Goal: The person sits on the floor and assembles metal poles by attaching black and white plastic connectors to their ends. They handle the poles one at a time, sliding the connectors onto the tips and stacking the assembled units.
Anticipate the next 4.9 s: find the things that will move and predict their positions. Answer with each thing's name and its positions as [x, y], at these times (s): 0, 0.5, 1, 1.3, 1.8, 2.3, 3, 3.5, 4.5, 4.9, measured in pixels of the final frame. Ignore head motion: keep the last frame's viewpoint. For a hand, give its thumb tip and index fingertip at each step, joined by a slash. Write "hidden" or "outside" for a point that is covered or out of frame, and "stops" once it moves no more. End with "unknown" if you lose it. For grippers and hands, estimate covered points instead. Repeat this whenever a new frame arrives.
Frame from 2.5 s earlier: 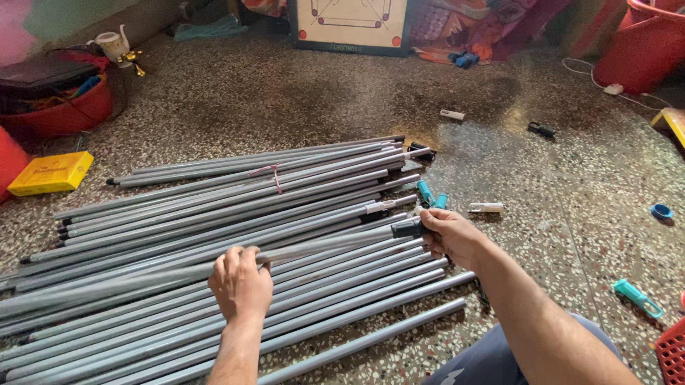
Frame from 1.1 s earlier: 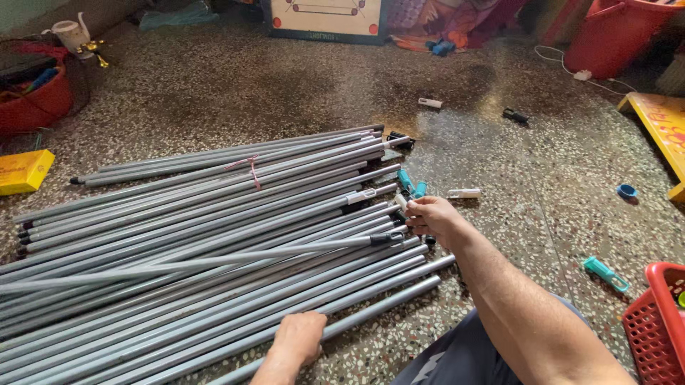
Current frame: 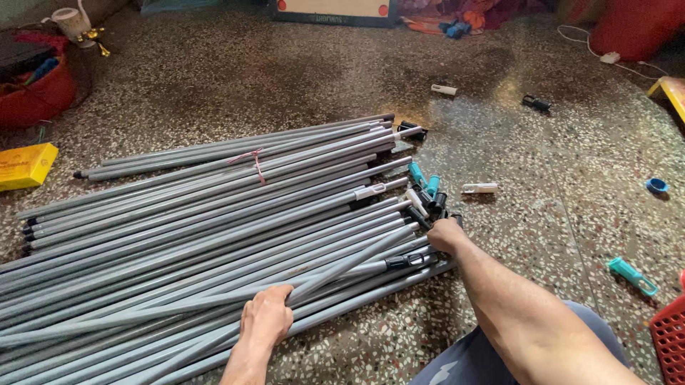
grey metal pole: [278, 303] [266, 300] [230, 314] [208, 343] [186, 345] [185, 342] [185, 343] [186, 343] [192, 340] [195, 339]
black plastic connector: hidden [439, 202] [416, 235] [383, 263] [382, 247] [372, 260] [373, 268] [374, 272] [378, 268] [384, 267]
left hand: [280, 307]/[290, 286] [273, 303]/[285, 282] [257, 311]/[269, 287] [341, 307]/[330, 282] [333, 291]/[329, 274] [324, 287]/[318, 266] [331, 294]/[318, 275] [333, 295]/[322, 278] [336, 298]/[316, 289] [332, 298]/[315, 284]
right hand: [434, 232]/[433, 232] [433, 216]/[440, 212] [400, 238]/[402, 222] [372, 266]/[372, 246] [389, 235]/[395, 225] [379, 261]/[378, 246] [373, 280]/[364, 259] [371, 289]/[366, 262] [372, 280]/[370, 260] [378, 272]/[377, 259]

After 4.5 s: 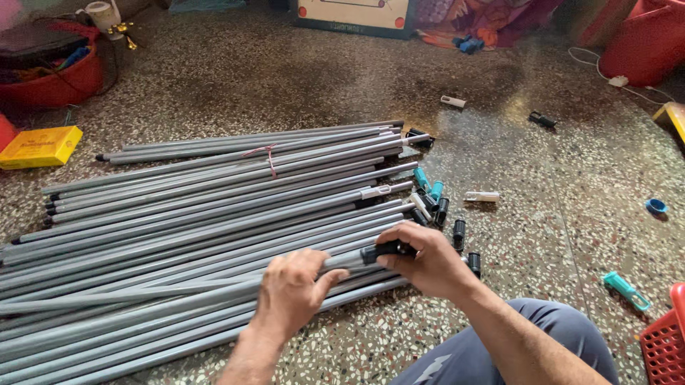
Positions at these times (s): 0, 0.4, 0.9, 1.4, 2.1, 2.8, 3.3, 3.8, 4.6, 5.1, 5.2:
grey metal pole with black connector: [182, 290] [182, 290] [182, 290] [182, 290] [182, 290] [182, 290] [182, 290] [182, 290] [182, 290] [215, 274] [219, 272]
grey metal pole: [214, 297] [218, 296] [213, 292] [215, 293] [209, 292] [212, 294] [214, 297] [217, 289] [211, 255] [214, 253] [209, 249]
black plastic connector: [385, 251] [391, 251] [383, 247] [379, 247] [381, 247] [368, 255] [375, 262] [402, 236] [401, 219] [393, 224] [386, 215]
left hand: [344, 278]/[325, 270] [340, 277]/[325, 264] [337, 270]/[317, 274] [341, 269]/[323, 263] [335, 267]/[308, 280] [337, 272]/[307, 275] [347, 278]/[316, 280] [304, 279]/[290, 268] [266, 253]/[260, 238] [289, 283]/[278, 265] [286, 283]/[279, 267]
right hand: [380, 262]/[379, 244] [385, 256]/[385, 246] [396, 252]/[392, 237] [396, 237]/[403, 245] [400, 255]/[394, 233] [389, 243]/[401, 251] [390, 241]/[389, 259] [421, 214]/[417, 234] [423, 204]/[419, 219] [410, 218]/[406, 226] [410, 219]/[406, 225]

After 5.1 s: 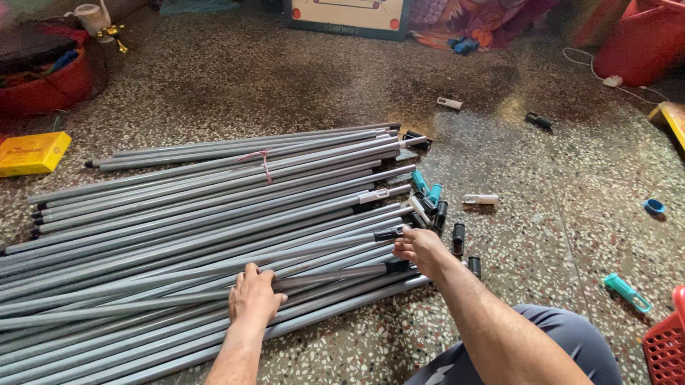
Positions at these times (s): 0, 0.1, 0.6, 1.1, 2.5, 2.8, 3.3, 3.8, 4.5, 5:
grey metal pole with black connector: [203, 297] [209, 293] [211, 272] [216, 267] [204, 275] stops
grey metal pole: hidden hidden hidden [279, 318] [279, 318] [279, 318] [279, 318] [226, 366] [243, 369] [284, 365]
black plastic connector: [474, 266] [474, 266] [474, 266] [474, 266] hidden hidden [428, 294] [400, 276] [393, 300] [388, 286]
grey metal pole: [278, 330] [278, 330] [278, 330] [291, 325] [254, 338] [250, 338] [255, 342] [230, 348] stops
left hand: [283, 296]/[272, 277] [280, 295]/[272, 279] [261, 273]/[252, 260] [260, 270]/[249, 253] [287, 316]/[288, 314] [294, 315]/[294, 313] [317, 321]/[323, 305] [292, 308]/[296, 293] [346, 297]/[337, 284] [348, 293]/[343, 285]
right hand: [405, 226]/[401, 233] [405, 226]/[401, 233] [405, 232]/[402, 238] [403, 284]/[401, 275] [446, 261]/[469, 255] [447, 262]/[470, 256] [425, 271]/[440, 268] [380, 280]/[376, 270] [379, 309]/[366, 266] [375, 301]/[368, 272]

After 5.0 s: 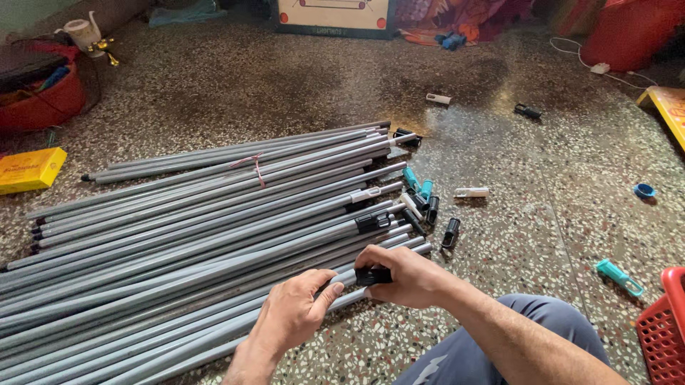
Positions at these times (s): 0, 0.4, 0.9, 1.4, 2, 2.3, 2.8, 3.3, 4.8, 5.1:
grey metal pole: [219, 334] [213, 327] [220, 336] [287, 319] [280, 312] [275, 303] [338, 283] [316, 292] [280, 309] [276, 309]
black plastic connector: [375, 276] [378, 267] [380, 264] [381, 269] [378, 266] [375, 262] [374, 268] [373, 269] [380, 255] [371, 265]
left hand: [340, 287]/[336, 279] [348, 287]/[341, 276] [347, 283]/[341, 272] [353, 284]/[349, 265] [347, 287]/[344, 266] [348, 277]/[344, 261] [349, 283]/[343, 268] [347, 286]/[342, 269] [332, 282]/[319, 269] [343, 287]/[328, 274]
right hand: [368, 293]/[361, 265] [372, 285]/[360, 260] [373, 282]/[361, 256] [374, 286]/[361, 262] [378, 281]/[366, 258] [370, 278]/[360, 253] [364, 284]/[359, 264] [362, 287]/[361, 267] [367, 268]/[364, 252] [365, 267]/[369, 267]

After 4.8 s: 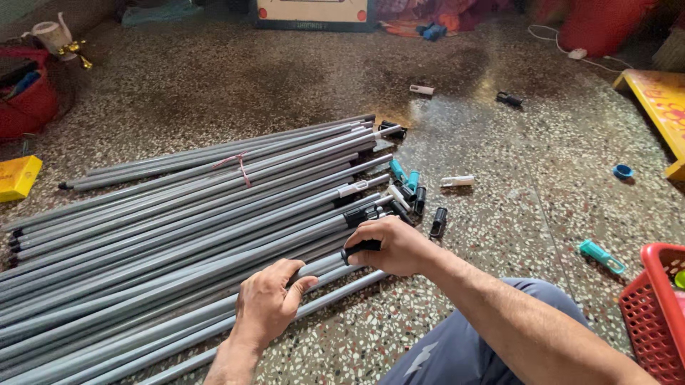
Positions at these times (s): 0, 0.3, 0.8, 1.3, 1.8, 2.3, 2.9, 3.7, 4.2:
grey metal pole: [209, 315] [210, 314] [202, 314] [185, 321] [185, 323] [189, 305] [182, 312] [205, 296] [208, 281]
black plastic connector: [362, 249] [354, 260] [354, 254] [345, 257] [351, 261] [358, 238] [357, 241] [350, 243] [345, 228]
left hand: [316, 280]/[302, 267] [327, 283]/[312, 271] [314, 278]/[303, 269] [310, 283]/[296, 272] [317, 283]/[305, 272] [297, 275]/[284, 271] [299, 273]/[285, 264] [289, 276]/[277, 266] [269, 268]/[271, 248]
right hand: [350, 263]/[347, 248] [349, 262]/[353, 262] [366, 250]/[365, 243] [355, 248]/[352, 249] [356, 241]/[366, 255] [367, 227]/[369, 234] [365, 227]/[370, 233] [354, 226]/[369, 241] [360, 232]/[369, 229]

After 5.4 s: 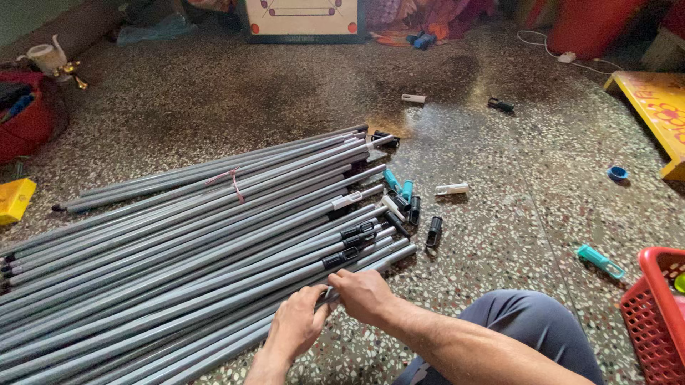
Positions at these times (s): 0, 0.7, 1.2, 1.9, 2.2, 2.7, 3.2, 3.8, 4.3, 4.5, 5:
grey metal pole: [241, 348] [213, 355] [241, 345] [227, 346] [225, 346] [217, 348] [211, 348] [210, 355] [207, 357] [209, 356] [214, 349]
black plastic connector: [435, 231] [435, 231] [435, 231] [435, 223] [418, 237] [362, 283] [353, 280] [346, 287] [345, 292] [345, 292] [338, 291]
left hand: [325, 303]/[320, 292] [292, 319]/[284, 305] [331, 310]/[325, 296] [323, 307]/[317, 296] [322, 306]/[315, 293] [318, 301]/[312, 290] [319, 297]/[310, 286] [324, 303]/[314, 294] [328, 308]/[314, 299] [328, 307]/[311, 304] [326, 306]/[306, 301]
right hand: [340, 298]/[337, 285] [333, 299]/[340, 290] [357, 259]/[367, 258] [423, 239]/[422, 238] [417, 233]/[420, 226] [370, 293]/[352, 273] [357, 293]/[345, 268] [351, 297]/[340, 273] [348, 301]/[340, 278] [348, 301]/[339, 278] [341, 299]/[333, 278]

